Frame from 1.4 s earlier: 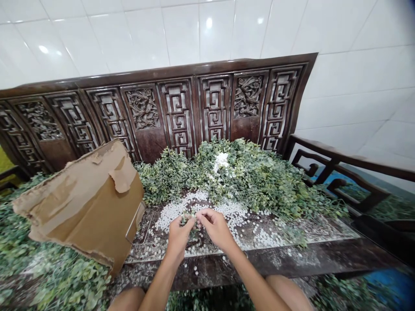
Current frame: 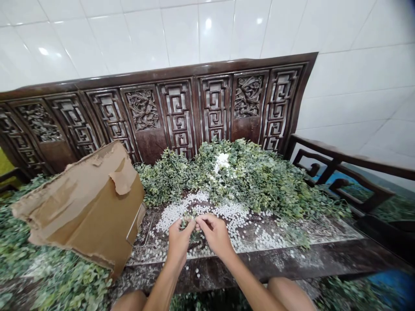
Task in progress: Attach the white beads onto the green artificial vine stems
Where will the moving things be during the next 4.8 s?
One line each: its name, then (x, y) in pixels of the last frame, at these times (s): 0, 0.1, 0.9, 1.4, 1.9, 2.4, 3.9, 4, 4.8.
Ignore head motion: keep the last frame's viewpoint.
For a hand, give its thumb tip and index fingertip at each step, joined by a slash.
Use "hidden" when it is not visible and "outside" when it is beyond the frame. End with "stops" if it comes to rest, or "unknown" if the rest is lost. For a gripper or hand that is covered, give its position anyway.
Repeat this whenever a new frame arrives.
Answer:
green artificial vine sprig: (192, 225) (192, 226) (195, 219) (203, 216) (203, 227) (204, 238) (202, 233) (201, 235) (200, 245)
left hand: (195, 219)/(193, 221) (195, 219)/(193, 221) (193, 217)/(186, 218) (194, 220)/(190, 218) (195, 233)/(192, 226) (193, 234)/(194, 228) (196, 226)/(196, 222) (203, 230)/(199, 226) (199, 241)/(197, 239)
right hand: (198, 220)/(194, 223) (198, 219)/(194, 223) (210, 205)/(214, 205) (215, 210)/(215, 198) (213, 221)/(208, 214) (204, 232)/(200, 237) (211, 228)/(214, 224) (207, 231)/(209, 227) (215, 215)/(216, 221)

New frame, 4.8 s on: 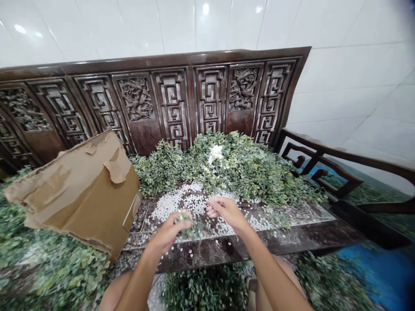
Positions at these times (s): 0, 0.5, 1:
left hand: (193, 223)/(191, 222) (204, 279)/(217, 263) (192, 216)/(192, 218)
right hand: (208, 201)/(209, 206) (220, 200)/(225, 210) unknown

